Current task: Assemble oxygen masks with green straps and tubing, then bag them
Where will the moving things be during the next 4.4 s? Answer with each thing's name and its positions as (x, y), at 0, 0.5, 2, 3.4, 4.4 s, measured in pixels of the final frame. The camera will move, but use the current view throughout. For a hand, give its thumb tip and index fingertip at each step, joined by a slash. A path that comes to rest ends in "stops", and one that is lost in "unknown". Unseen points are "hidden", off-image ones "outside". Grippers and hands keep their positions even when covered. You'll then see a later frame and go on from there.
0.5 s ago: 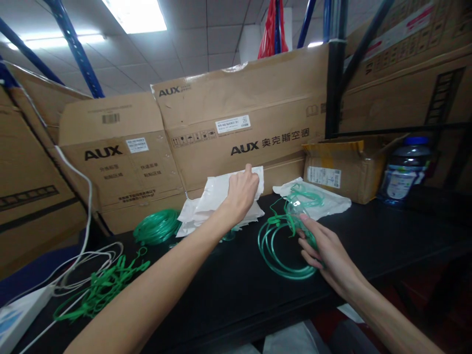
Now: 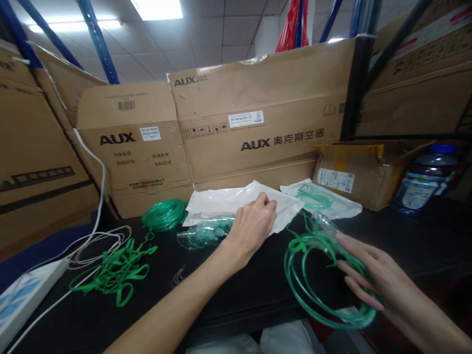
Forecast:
oxygen mask with coiled green tubing: (323, 267) (299, 264) (295, 261) (289, 249) (280, 210)
left hand: (273, 211)/(273, 208) (277, 215)/(279, 208) (293, 231)/(295, 227) (281, 220)/(283, 216) (296, 238)/(306, 226)
right hand: (335, 239)/(334, 250) (303, 233)/(304, 250) (292, 237)/(293, 227) (286, 237)/(279, 238) (286, 230)/(289, 223)

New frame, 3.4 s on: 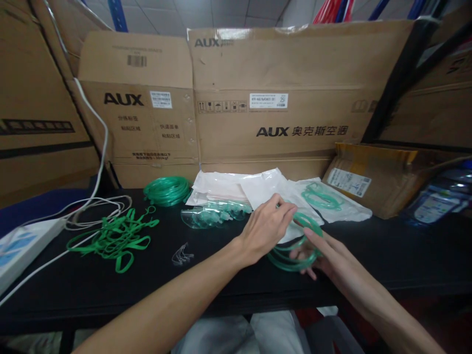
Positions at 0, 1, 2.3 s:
oxygen mask with coiled green tubing: (296, 242) (292, 202) (319, 196)
white and clear packaging bag: (274, 198) (290, 199) (329, 197)
left hand: (295, 211)/(297, 209) (312, 232)/(322, 221) (306, 239)/(310, 242)
right hand: (301, 229)/(288, 230) (303, 222)/(304, 216) (354, 216)/(367, 193)

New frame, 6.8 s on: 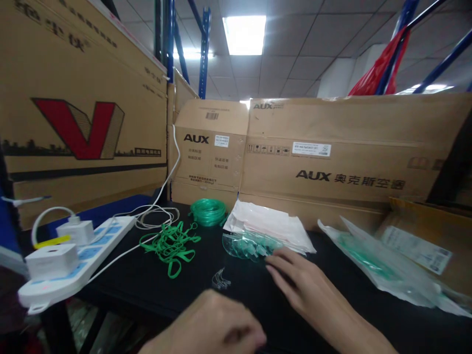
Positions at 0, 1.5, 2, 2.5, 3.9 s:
clear green oxygen mask: hidden (279, 296) (281, 294) (279, 294) (290, 306)
left hand: (262, 343)/(267, 340) (237, 289)/(238, 279) (231, 280)/(232, 282) (236, 278)/(242, 270) (279, 309)/(284, 287)
right hand: (273, 270)/(260, 265) (282, 300)/(275, 291) (281, 299)/(273, 289) (279, 298)/(273, 289) (284, 318)/(275, 303)

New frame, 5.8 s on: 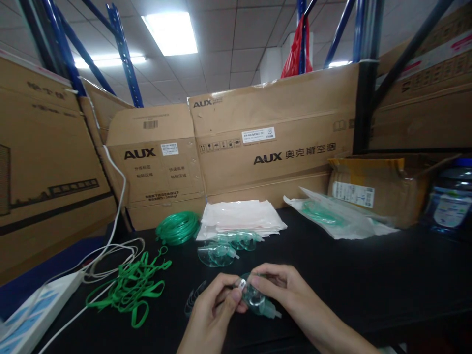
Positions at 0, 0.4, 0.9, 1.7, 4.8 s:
clear green oxygen mask: (257, 296) (263, 302) (263, 301) (264, 306) (247, 281)
metal nose clip: (242, 284) (249, 292) (251, 292) (253, 296) (239, 280)
left hand: (243, 290)/(247, 292) (247, 301)/(249, 307) (249, 300)/(250, 314) (248, 299)/(250, 317) (240, 283)/(243, 286)
right hand: (248, 281)/(247, 289) (251, 286)/(254, 294) (253, 287)/(255, 298) (255, 294)/(252, 302) (264, 348)/(248, 328)

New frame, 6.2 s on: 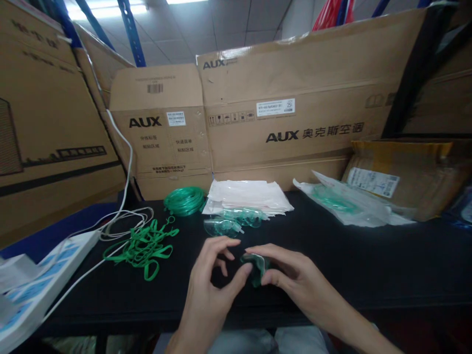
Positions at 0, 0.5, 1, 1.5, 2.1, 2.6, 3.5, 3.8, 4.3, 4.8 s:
clear green oxygen mask: (256, 267) (259, 288) (264, 267) (266, 266) (267, 268) (268, 266) (294, 237) (290, 240) stops
metal nose clip: (259, 262) (259, 283) (268, 263) (268, 262) (269, 263) (270, 260) hidden hidden hidden hidden
green elastic strap: hidden hidden hidden (143, 221) (157, 162) (196, 136) (287, 270) (287, 273) (289, 276) (289, 277)
left hand: (242, 263)/(238, 248) (245, 276)/(249, 285) (173, 236)/(167, 231) (152, 207)/(150, 209) (165, 111)/(157, 107) (168, 53)/(177, 62) (271, 232)/(272, 236) (270, 244)/(275, 241) (274, 250)/(278, 250) (275, 251)/(278, 250)
right hand: (254, 278)/(244, 259) (249, 310)/(239, 285) (258, 276)/(253, 258) (259, 276)/(254, 258) (260, 276)/(255, 259) (262, 274)/(255, 259) (299, 231)/(284, 219) (291, 239)/(280, 221) (288, 242)/(282, 226) (287, 244)/(282, 227)

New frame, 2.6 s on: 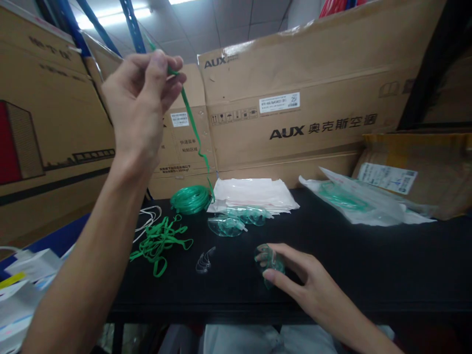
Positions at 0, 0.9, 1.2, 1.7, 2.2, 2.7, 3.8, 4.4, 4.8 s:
clear green oxygen mask: (270, 264) (296, 235) (292, 239) (289, 240) (289, 241) (287, 249) (285, 256) (278, 254) (279, 253)
green elastic strap: (196, 136) (289, 268) (289, 271) (291, 274) (290, 275) (288, 279) (276, 281) stops
left hand: (164, 56)/(173, 63) (273, 230)/(274, 234) (272, 242)/(277, 239) (276, 248)/(280, 248) (277, 249)/(280, 248) (279, 255)/(289, 249) (278, 262)/(281, 254) (272, 253)/(276, 248) (275, 255)/(278, 250)
right hand: (263, 271)/(257, 257) (301, 229)/(287, 217) (293, 237)/(283, 219) (289, 240)/(285, 224) (289, 242)/(285, 225) (289, 244)/(295, 234) (286, 248)/(290, 259) (280, 253)/(281, 246) (290, 248)/(292, 258)

